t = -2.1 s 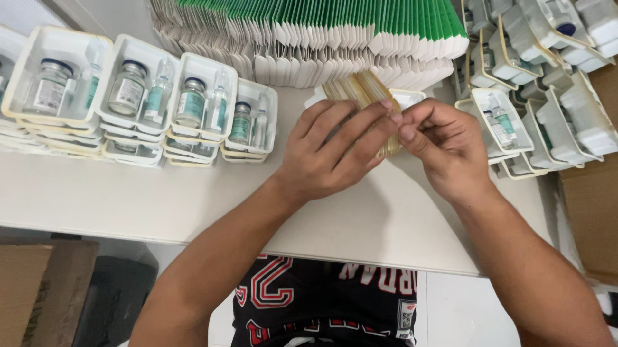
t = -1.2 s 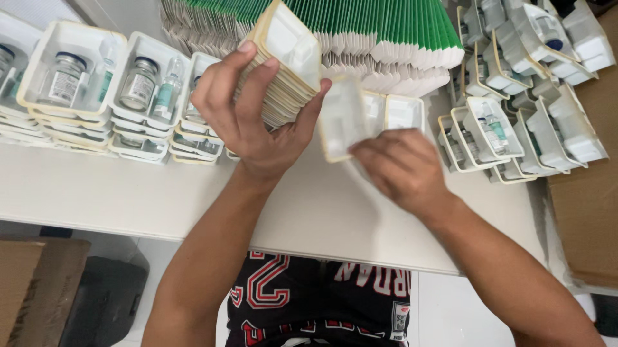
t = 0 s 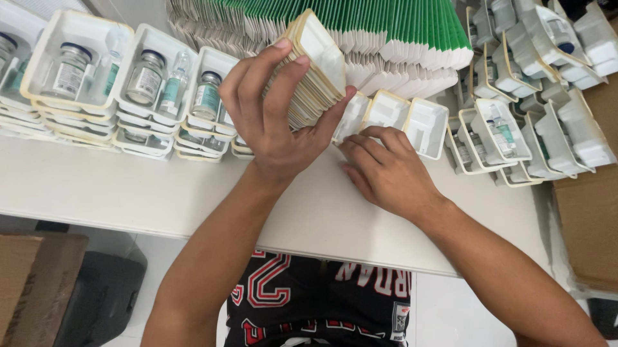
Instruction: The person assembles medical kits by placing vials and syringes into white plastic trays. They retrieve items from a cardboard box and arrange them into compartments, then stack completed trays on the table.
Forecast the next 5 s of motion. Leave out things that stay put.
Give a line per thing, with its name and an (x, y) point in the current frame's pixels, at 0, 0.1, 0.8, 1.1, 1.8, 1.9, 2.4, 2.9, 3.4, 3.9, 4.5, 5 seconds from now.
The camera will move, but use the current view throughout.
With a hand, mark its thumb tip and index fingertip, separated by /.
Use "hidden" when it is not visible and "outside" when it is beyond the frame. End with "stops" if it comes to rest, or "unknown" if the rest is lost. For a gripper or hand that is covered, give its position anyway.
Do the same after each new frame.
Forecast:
stack of empty white plastic trays: (304, 72) (305, 73) (389, 115) (391, 106) (398, 95) (398, 98) (392, 98) (386, 79) (388, 57) outside outside outside
white plastic tray: (351, 117) (352, 115) hidden hidden hidden hidden hidden hidden hidden (361, 99) (367, 95) (347, 106)
white plastic tray: (384, 113) (384, 113) hidden hidden hidden hidden hidden hidden hidden (403, 109) (400, 116) (391, 121)
white plastic tray: (425, 128) (425, 128) (425, 128) (425, 128) (425, 128) (425, 128) (425, 128) (425, 128) (425, 128) (425, 128) (425, 128) (474, 117)
left hand: (353, 88)/(303, 64) (354, 88)/(304, 63) (398, 156)/(364, 88) (384, 140)/(352, 61) (391, 143)/(352, 56) (391, 135)/(361, 61) (384, 128)/(372, 81) (371, 95)/(346, 45) (380, 115)/(333, 38) outside (373, 143)/(381, 94) (352, 150)/(360, 117)
right hand: (347, 170)/(343, 143) (348, 172)/(344, 142) (383, 161)/(432, 80) (417, 139)/(416, 87) (408, 124)/(418, 115) (398, 135)/(407, 111) (406, 129)/(410, 130) (393, 140)/(406, 101) (403, 130)/(398, 119) (412, 128)/(419, 103) (407, 145)/(425, 101) (399, 161)/(400, 140)

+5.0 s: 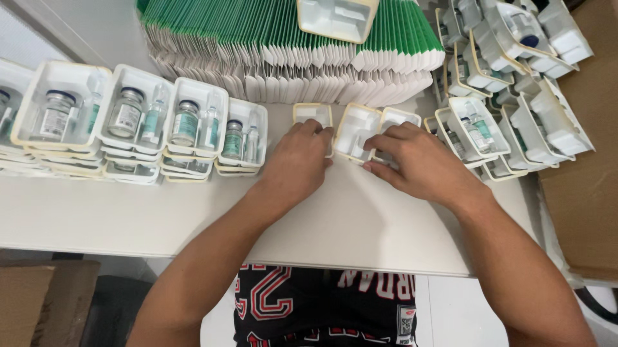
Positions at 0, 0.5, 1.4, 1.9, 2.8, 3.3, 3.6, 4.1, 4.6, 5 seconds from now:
white plastic tray: (313, 123) (309, 124) (303, 133) (306, 128) (313, 125) stops
white plastic tray: (356, 132) (349, 139) (346, 141) (347, 143) (351, 137) stops
white plastic tray: (399, 123) (388, 126) (380, 125) (384, 130) (388, 127) (388, 124) (388, 123) (383, 125) stops
left hand: (326, 163)/(329, 131) (336, 181)/(335, 146) (337, 198)/(331, 151) (335, 185)/(329, 155) (317, 169)/(319, 156) (329, 169)/(328, 146) (330, 165)/(328, 147) (330, 166)/(328, 147) (330, 167)/(327, 145) (320, 167)/(321, 155)
right hand: (369, 168)/(368, 148) (374, 167)/(372, 142) (374, 171)/(372, 148) (371, 179)/(376, 161) (365, 175)/(372, 153) (366, 169)/(370, 154) (371, 167)/(365, 157) (374, 167)/(370, 155) (372, 171)/(370, 148) (366, 170)/(370, 148)

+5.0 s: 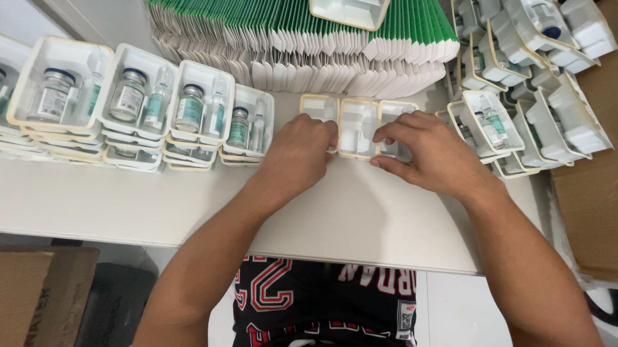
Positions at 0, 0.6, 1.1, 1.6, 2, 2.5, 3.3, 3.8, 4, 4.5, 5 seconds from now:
white plastic tray: (358, 128) (358, 128) (358, 127) (358, 127) (358, 127) (358, 127) (360, 129) (362, 130) (366, 116) stops
white plastic tray: (397, 120) (396, 129) (398, 123) (396, 123) (397, 121) (394, 118) (397, 120) (399, 122) (400, 128) (410, 115) (410, 115)
left hand: (326, 159)/(328, 147) (346, 173)/(335, 106) (368, 168)/(327, 96) (363, 174)/(331, 101) (361, 165)/(334, 105) (361, 168)/(335, 109) (344, 165)/(341, 118) (346, 169)/(344, 123) (365, 177)/(354, 96) outside outside
right hand: (374, 164)/(379, 141) (376, 152)/(383, 121) (369, 150)/(381, 99) (371, 149)/(369, 109) (371, 153)/(371, 109) (372, 153)/(375, 123) (382, 143)/(379, 129) (391, 134)/(385, 124) (405, 123)/(397, 110) outside outside

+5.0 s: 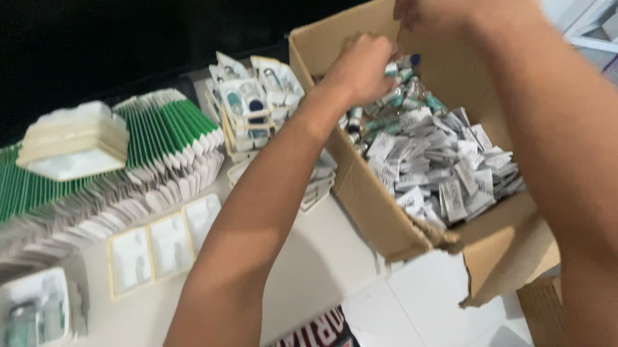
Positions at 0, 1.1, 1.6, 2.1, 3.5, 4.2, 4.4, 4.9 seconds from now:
bunch of blue-capped glass vials: hidden (372, 59) (370, 64) (358, 37) (345, 21) (353, 32) (353, 34) (338, 21)
left hand: (389, 81)/(390, 62) (373, 83)/(362, 63) (379, 63)/(369, 64) (358, 45)/(343, 32) (371, 25)/(333, 9) (361, 47)/(349, 31) (360, 49)/(348, 31) (359, 24)/(336, 10)
right hand: (411, 35)/(407, 24) (384, 108)/(386, 76) (365, 98)/(369, 56) (368, 85)/(380, 75) (358, 51)/(361, 42) (366, 122)/(353, 98) (367, 121)/(354, 101) (379, 48)/(387, 36)

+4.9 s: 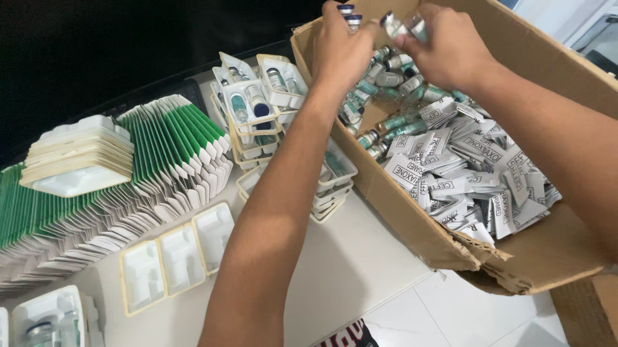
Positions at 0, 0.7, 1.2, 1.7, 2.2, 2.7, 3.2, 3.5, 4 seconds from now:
bunch of blue-capped glass vials: (350, 19) (362, 25) (365, 25) (367, 26) (366, 26) (365, 29) (368, 29) stops
bunch of teal-labelled glass ampoules: hidden hidden hidden hidden hidden (428, 31) (422, 57) (416, 56) (403, 77)
left hand: (374, 21)/(347, 6) (388, 26)/(362, 4) (392, 29)/(368, 10) (393, 30)/(368, 10) (394, 29)/(370, 10) (393, 30)/(367, 9) (394, 33)/(371, 18) (397, 33)/(372, 19) (398, 33)/(375, 26)
right hand: (396, 45)/(405, 31) (413, 68)/(406, 46) (399, 59)/(411, 66) (410, 92)/(411, 84) (415, 105)/(415, 100) (401, 36)/(402, 41) (423, 15)/(413, 28) (394, 61)/(405, 66) (397, 89)/(400, 78)

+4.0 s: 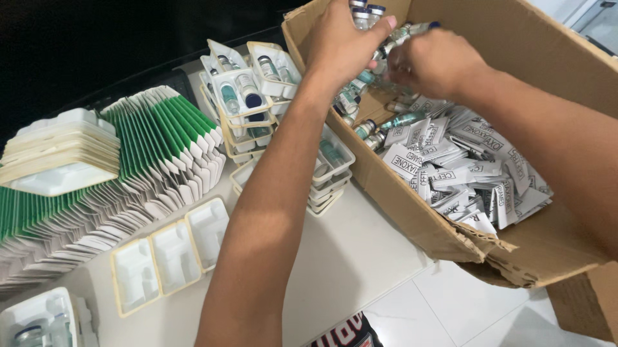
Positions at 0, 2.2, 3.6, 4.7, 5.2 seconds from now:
bunch of blue-capped glass vials: (365, 15) hidden outside outside outside
bunch of teal-labelled glass ampoules: (398, 66) (292, 128) (197, 251) (186, 235) (182, 246)
left hand: (393, 19)/(368, 12) (118, 249)/(149, 179) (158, 262)/(132, 268) (192, 248)/(203, 226) (195, 248)/(198, 217)
right hand: (391, 78)/(395, 67) (271, 81)/(280, 100) (193, 286)/(174, 242) (160, 206)/(170, 220) (140, 233)/(154, 236)

